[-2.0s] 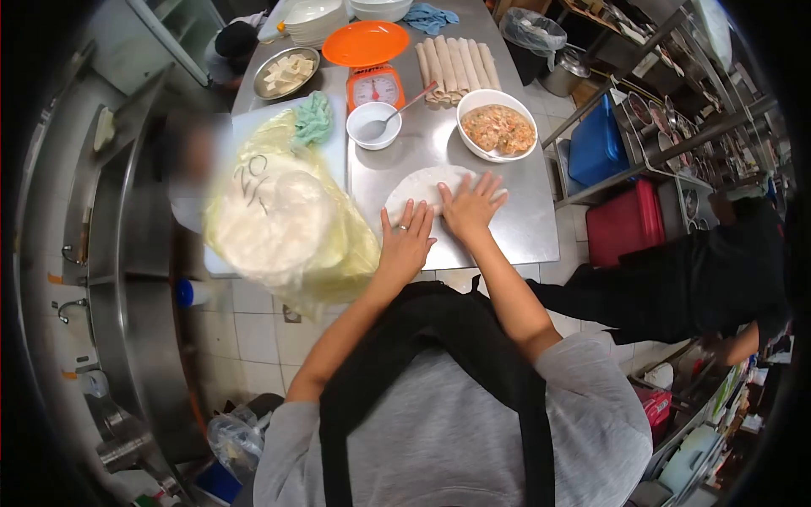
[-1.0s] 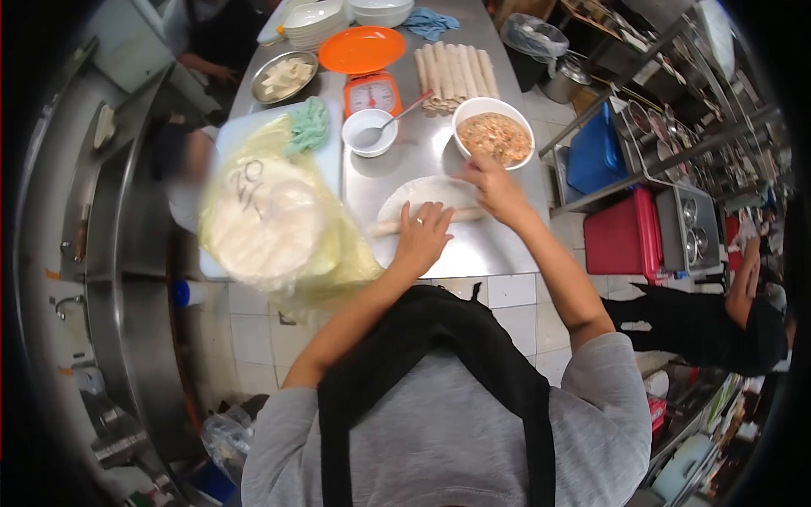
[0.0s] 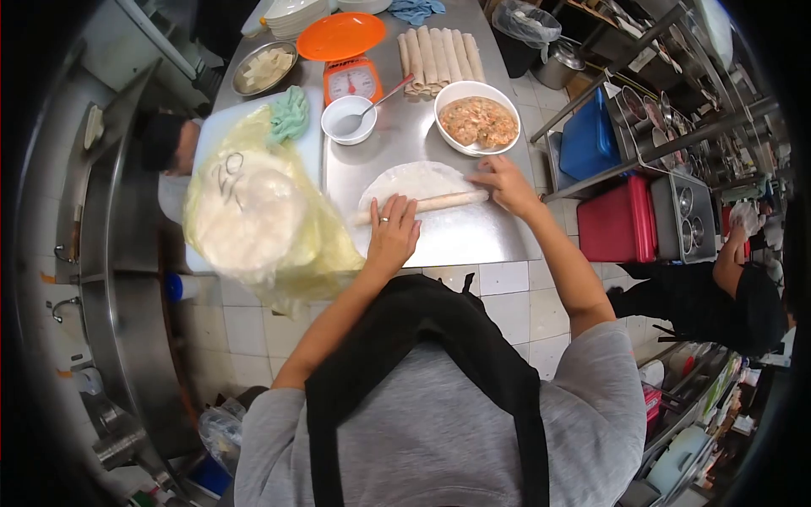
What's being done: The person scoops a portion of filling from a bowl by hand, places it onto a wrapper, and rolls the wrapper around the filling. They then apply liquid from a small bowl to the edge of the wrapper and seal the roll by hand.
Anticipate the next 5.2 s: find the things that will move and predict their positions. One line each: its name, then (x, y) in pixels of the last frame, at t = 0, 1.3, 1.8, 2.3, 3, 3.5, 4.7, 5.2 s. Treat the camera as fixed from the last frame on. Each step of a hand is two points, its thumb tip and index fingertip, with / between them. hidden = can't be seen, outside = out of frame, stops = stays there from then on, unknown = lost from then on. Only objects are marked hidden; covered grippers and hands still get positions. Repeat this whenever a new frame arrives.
white spring roll wrapper with filling: (422, 200) (411, 177) (407, 167) (443, 157) (394, 205) (387, 191) (328, 202) (375, 235)
left hand: (417, 225)/(415, 201) (391, 184)/(393, 173) (398, 178)/(391, 159) (416, 210)/(422, 190) (429, 198)/(425, 196) (427, 188)/(410, 180) (354, 176)/(348, 185) (404, 220)/(399, 224)
right hand: (498, 190)/(471, 182) (426, 180)/(401, 159) (421, 173)/(399, 148) (480, 148)/(433, 103) (415, 175)/(412, 137) (398, 181)/(411, 144) (315, 141)/(319, 124) (397, 174)/(392, 161)

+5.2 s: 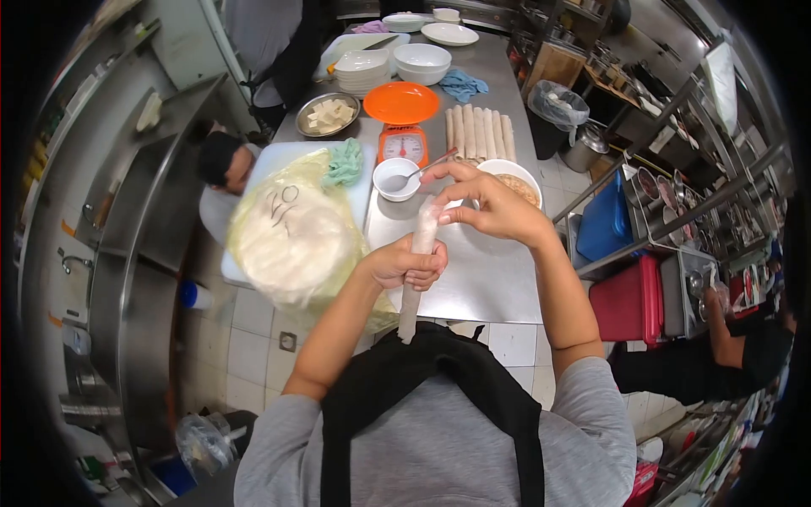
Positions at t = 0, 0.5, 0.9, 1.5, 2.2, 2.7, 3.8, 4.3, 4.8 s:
white spring roll wrapper with filling: (417, 270) (448, 236) (447, 253) (461, 248) (465, 251) (466, 252) (477, 252) stops
left hand: (441, 262)/(436, 265) (473, 231)/(472, 235) (478, 253)/(471, 254) (484, 256)/(481, 249) (483, 258)/(481, 247) (484, 260)/(482, 251) (496, 262)/(488, 254) (497, 265)/(489, 256) (506, 268)/(497, 264)
right hand: (442, 224)/(439, 213) (465, 230)/(470, 206) (480, 230)/(495, 212) (489, 252)/(494, 240) (501, 264)/(511, 257) (499, 264)/(506, 256) (505, 262)/(511, 250) (508, 263)/(515, 256) (514, 260)/(521, 255)

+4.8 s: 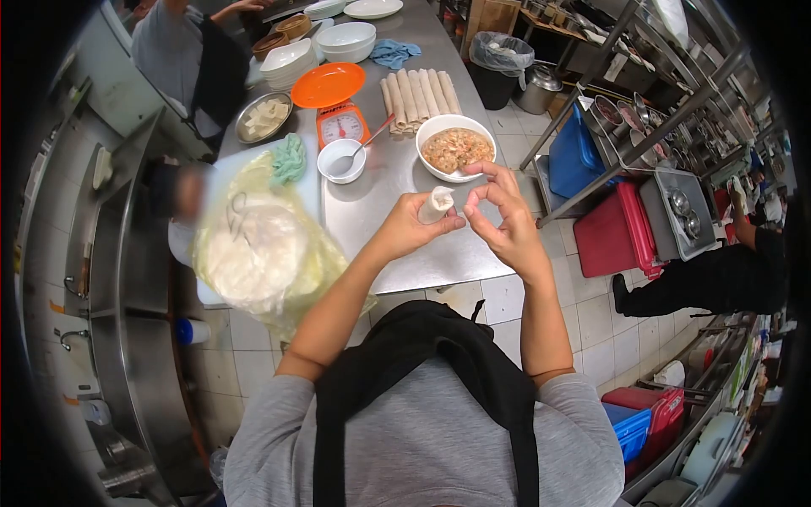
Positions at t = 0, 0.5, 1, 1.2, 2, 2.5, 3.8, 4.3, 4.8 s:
white spring roll wrapper with filling: (428, 217) (422, 224) (417, 227) (416, 234) (364, 249) (329, 255) (192, 337) (209, 487) (197, 465)
left hand: (463, 222)/(453, 220) (459, 223)/(450, 225) (455, 224)/(444, 225) (452, 228)/(445, 230) (387, 223)/(392, 232) (336, 214)/(335, 221) (187, 304)/(190, 301) (184, 465)/(184, 463) (177, 443)/(180, 440)
right hand: (465, 211)/(472, 204) (467, 210)/(468, 192) (458, 201)/(460, 187) (458, 199)/(459, 190) (394, 179)/(395, 175) (336, 163)/(337, 156) (218, 242)/(214, 237) (268, 387)/(256, 390) (214, 366)/(205, 369)

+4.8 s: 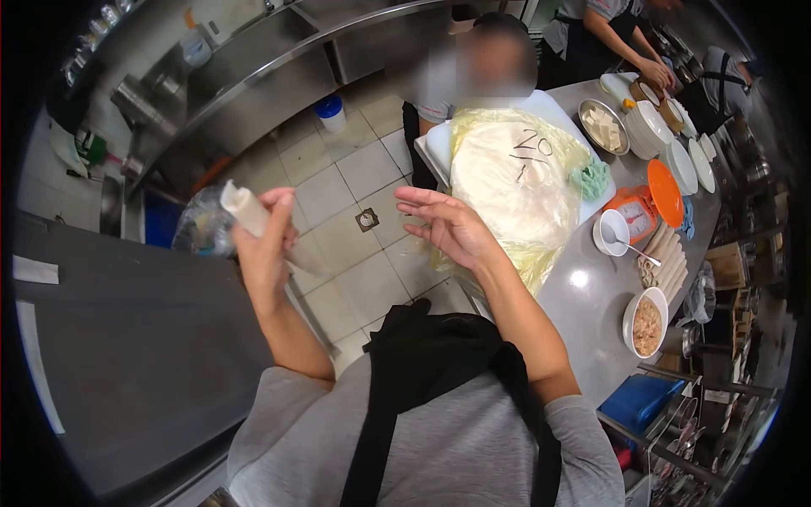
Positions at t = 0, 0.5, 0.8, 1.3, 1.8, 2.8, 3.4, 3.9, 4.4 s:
white spring roll wrapper with filling: (266, 232) (324, 217) (334, 213) (553, 243) (632, 291) (618, 300) (611, 313) (604, 312) (603, 287)
left hand: (285, 194)/(287, 193) (352, 189)/(354, 188) (364, 185)/(364, 184) (578, 238)/(575, 236) (644, 296)/(645, 283) (634, 309)/(643, 287) (626, 337)/(633, 317) (564, 366)/(604, 351) (615, 299)/(615, 292)
right hand: (421, 209)/(400, 192) (449, 205)/(427, 186) (460, 201)/(445, 193) (586, 240)/(600, 215) (656, 293)/(665, 292) (634, 306)/(654, 292) (629, 317)/(640, 305) (636, 286)/(627, 270) (646, 291)/(677, 269)

